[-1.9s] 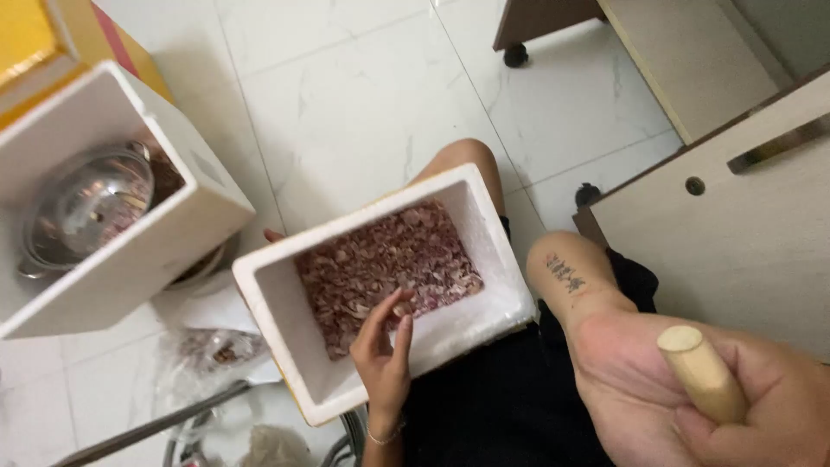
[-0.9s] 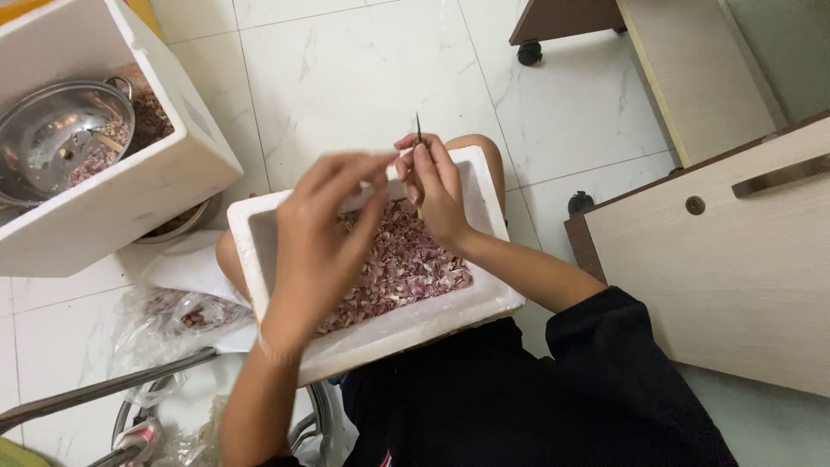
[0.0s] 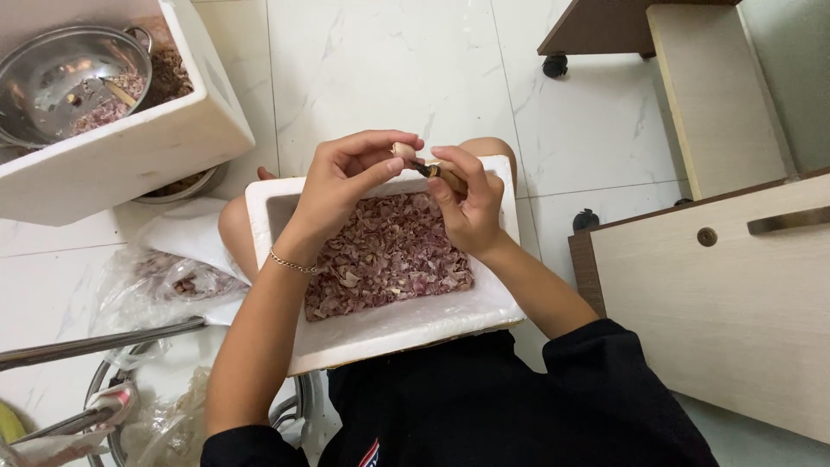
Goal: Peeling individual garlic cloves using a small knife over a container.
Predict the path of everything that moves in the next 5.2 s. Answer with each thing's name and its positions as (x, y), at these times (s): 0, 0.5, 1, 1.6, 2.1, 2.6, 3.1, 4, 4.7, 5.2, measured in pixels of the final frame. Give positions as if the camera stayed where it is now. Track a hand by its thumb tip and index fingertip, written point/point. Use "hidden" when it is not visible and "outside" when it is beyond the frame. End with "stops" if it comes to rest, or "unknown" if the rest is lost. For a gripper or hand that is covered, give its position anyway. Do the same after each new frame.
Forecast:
small wooden-handled knife: (429, 170) (423, 176) (421, 178) (429, 172) (445, 156) (424, 185) (434, 183) (450, 176) (396, 245) (428, 161)
garlic clove: (405, 153) (400, 156) (400, 156) (403, 159) (408, 164) (391, 143) (388, 140) (409, 167) (375, 127) (377, 126)
left hand: (404, 162)/(414, 135) (401, 156)/(408, 138) (402, 157)/(409, 141) (404, 158)/(411, 139) (405, 163)/(417, 146) (390, 139)/(404, 118) (384, 135)/(400, 115) (409, 167)/(422, 143) (369, 122)/(379, 109) (373, 125)/(381, 104)
right hand: (434, 176)/(434, 149) (425, 179)/(414, 152) (425, 181)/(406, 163) (434, 175)/(413, 157) (456, 162)/(441, 140) (424, 186)/(405, 168) (412, 184)/(429, 185) (435, 163)/(436, 161) (401, 249)/(392, 245) (431, 177)/(414, 141)

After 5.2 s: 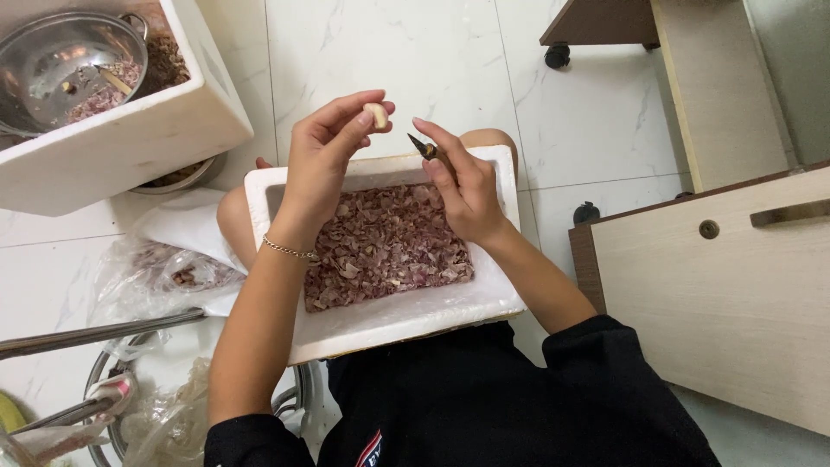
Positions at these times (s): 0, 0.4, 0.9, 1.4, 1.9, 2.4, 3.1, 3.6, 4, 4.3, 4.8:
garlic clove: (377, 115) (389, 127) (391, 130) (391, 130) (391, 132) (393, 130) (391, 128) (393, 133) (394, 133) (392, 133) (396, 140)
left hand: (373, 114)/(381, 93) (386, 124)/(395, 102) (390, 126)/(398, 103) (387, 127)/(394, 104) (390, 129)/(397, 107) (388, 126)/(399, 106) (385, 125)/(397, 105) (387, 130)/(400, 112) (388, 129)/(401, 110) (386, 129)/(399, 109) (389, 136)/(409, 114)
right hand: (432, 168)/(415, 131) (424, 163)/(413, 123) (432, 161)/(417, 125) (432, 162)/(416, 129) (428, 158)/(401, 130) (430, 156)/(405, 129) (434, 160)/(414, 129) (427, 161)/(402, 130) (430, 158)/(407, 132) (427, 157)/(402, 129) (440, 150)/(422, 122)

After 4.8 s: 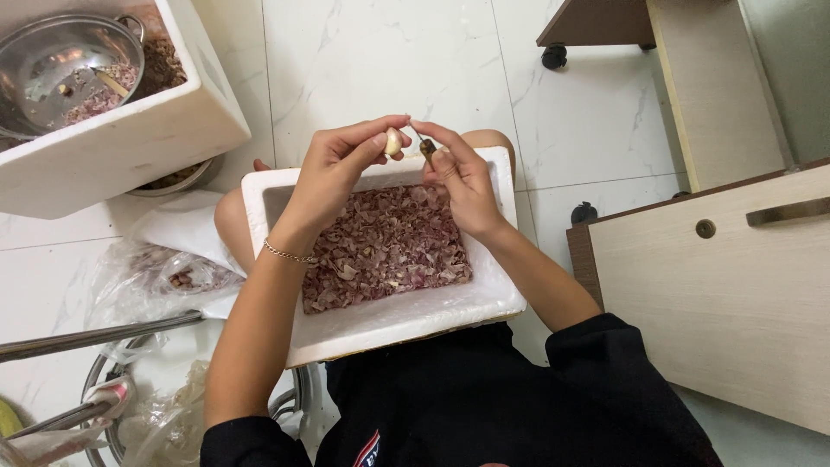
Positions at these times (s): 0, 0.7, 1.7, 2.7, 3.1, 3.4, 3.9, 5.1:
small wooden-handled knife: (427, 148) (418, 154) (427, 146) (393, 246) (396, 252) (387, 234) (416, 172) (404, 171)
garlic clove: (393, 141) (389, 133) (394, 141) (371, 125) (370, 124) (369, 130) (376, 142) (381, 150)
left hand: (386, 137)/(405, 116) (384, 130)/(396, 105) (389, 138)/(400, 112) (372, 116)/(378, 97) (370, 118)/(376, 98) (368, 119)/(374, 107) (388, 133)/(385, 132) (394, 144)/(387, 147)
right hand: (437, 151)/(419, 123) (429, 163)/(406, 133) (436, 150)/(413, 123) (408, 246)/(399, 247) (407, 260)/(406, 251) (381, 247)/(378, 230) (419, 180)/(406, 150) (415, 178)/(390, 157)

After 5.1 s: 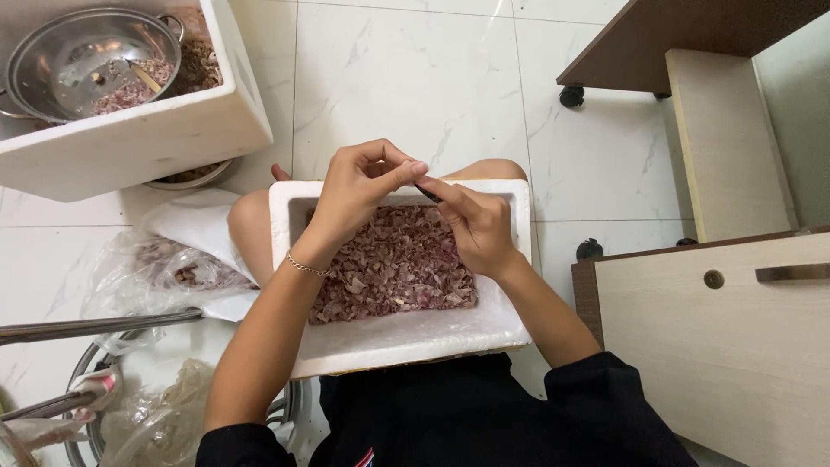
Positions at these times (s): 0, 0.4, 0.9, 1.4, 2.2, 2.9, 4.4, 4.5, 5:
small wooden-handled knife: (431, 195) (435, 191) (443, 185) (440, 189) (439, 188) (441, 185) (448, 182) stops
garlic clove: (411, 173) (419, 166) (418, 160) (418, 161) (417, 161) (419, 160) (421, 158) (418, 159) (428, 163)
left hand: (424, 167)/(417, 170) (427, 165)/(422, 164) (429, 170)/(431, 152) (422, 160)/(433, 149) (425, 163)/(429, 155) (425, 163)/(429, 155) (430, 164)/(435, 138) stops
right hand: (440, 202)/(419, 179) (446, 197)/(424, 177) (450, 191)/(429, 170) (451, 198)/(434, 172) (449, 193)/(429, 165) (448, 193)/(430, 165) (456, 180)/(435, 152) (454, 184)/(433, 156) (461, 177)/(440, 149)

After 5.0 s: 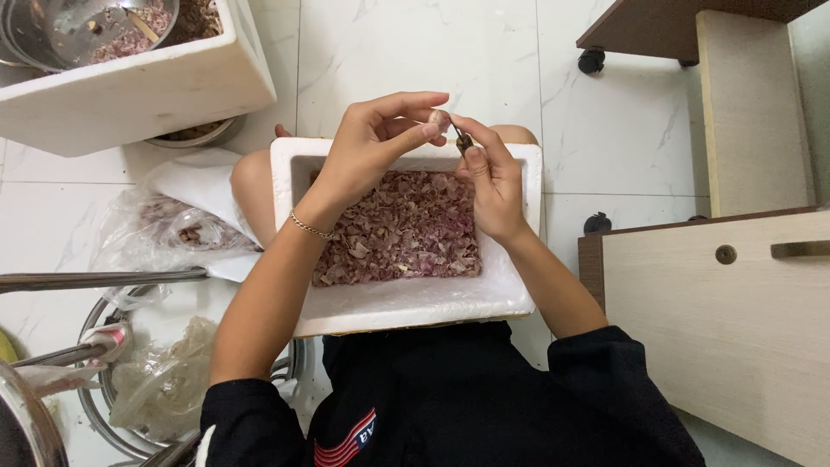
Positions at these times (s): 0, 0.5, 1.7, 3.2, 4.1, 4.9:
small wooden-handled knife: (463, 141) (475, 135) (420, 213) (463, 147) hidden (436, 211)
garlic clove: (438, 122) (440, 126) (423, 98) (441, 128) (442, 123) (429, 124)
left hand: (440, 130)/(448, 96) (440, 133)/(452, 108) (427, 112)/(427, 86) (447, 140)/(449, 112) (441, 132)/(447, 103) (429, 136)/(432, 109)
right hand: (473, 139)/(452, 108) (487, 140)/(472, 109) (411, 226)/(425, 216) (473, 153)/(455, 124) (462, 192)/(448, 190) (427, 206)/(423, 202)

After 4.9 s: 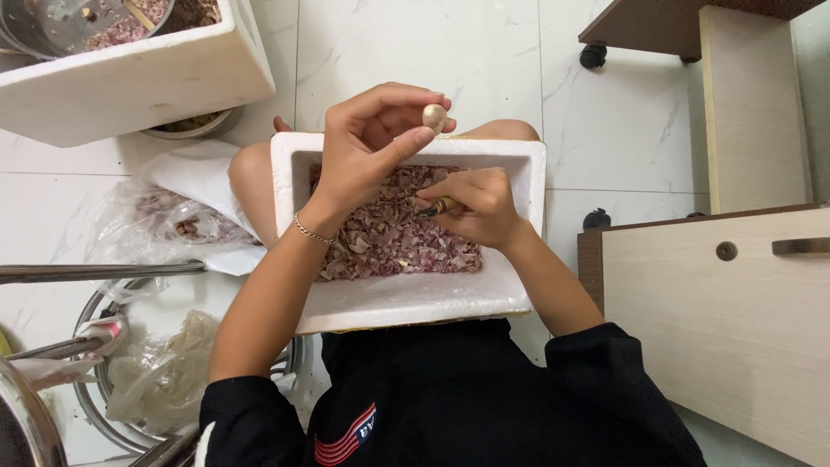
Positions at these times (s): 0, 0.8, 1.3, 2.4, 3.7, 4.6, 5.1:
small wooden-handled knife: (438, 208) (479, 181) (497, 177) (464, 161) (465, 160) (464, 161) (476, 155)
garlic clove: (434, 118) (458, 163) (471, 166) (448, 139) (447, 138) (444, 138) (448, 129)
left hand: (434, 131)/(437, 103) (466, 182)/(470, 152) (467, 165)/(488, 143) (455, 140)/(467, 128) (459, 142)/(462, 123) (459, 146)/(461, 125) (451, 138)/(463, 110)
right hand: (429, 202)/(425, 198) (445, 170)/(456, 141) (464, 180)/(478, 148) (466, 173)/(462, 141) (468, 165)/(453, 139) (464, 167)/(451, 139) (478, 165)/(472, 135)

